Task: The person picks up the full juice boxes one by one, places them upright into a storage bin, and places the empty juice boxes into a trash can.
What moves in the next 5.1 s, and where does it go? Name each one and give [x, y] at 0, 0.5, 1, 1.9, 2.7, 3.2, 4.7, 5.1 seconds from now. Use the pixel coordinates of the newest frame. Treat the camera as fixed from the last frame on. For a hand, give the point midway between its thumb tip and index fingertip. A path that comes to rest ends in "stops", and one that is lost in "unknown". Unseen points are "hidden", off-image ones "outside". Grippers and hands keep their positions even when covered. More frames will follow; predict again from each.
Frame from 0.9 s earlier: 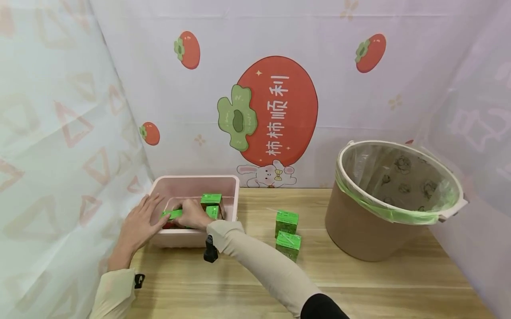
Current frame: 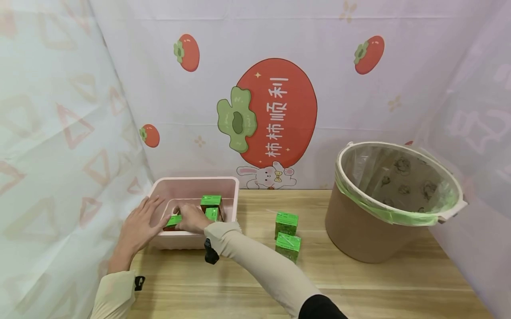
right hand: [172, 223] [173, 218] [179, 213] [202, 207] [230, 209] [249, 211] [306, 218] [326, 216]

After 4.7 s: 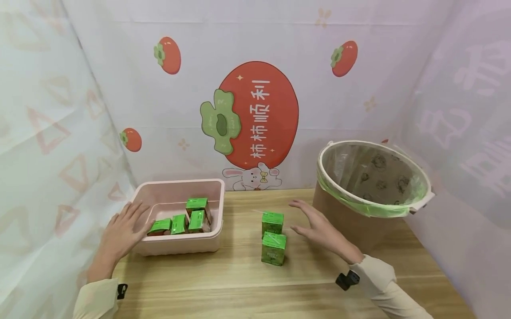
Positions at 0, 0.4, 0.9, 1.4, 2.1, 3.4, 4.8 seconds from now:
green juice box: [274, 249] [274, 249] [274, 249] [274, 249] [274, 249] [286, 238] [348, 164]
left hand: [149, 215] [150, 214] [157, 213] [196, 212] [270, 244] [286, 235] [351, 144]
right hand: [290, 216] [308, 213] [336, 203] [361, 194] [392, 185] unknown

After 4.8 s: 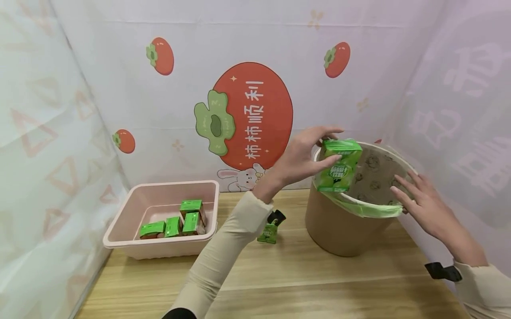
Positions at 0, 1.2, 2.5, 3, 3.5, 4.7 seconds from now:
green juice box: [268, 232] [268, 232] [268, 232] [267, 225] [267, 221] [292, 173]
left hand: [343, 145] [338, 155] [274, 217] [269, 223] [270, 217] [298, 159]

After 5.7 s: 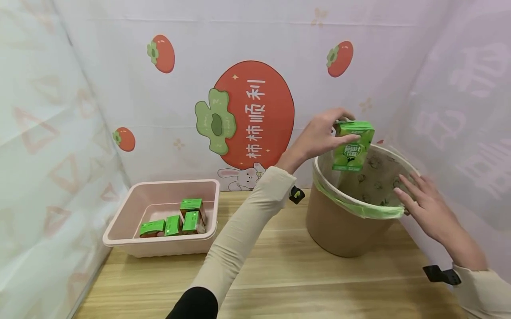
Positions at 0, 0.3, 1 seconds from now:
green juice box: [352, 146] [362, 154] hidden
left hand: [358, 130] [371, 128] [353, 138]

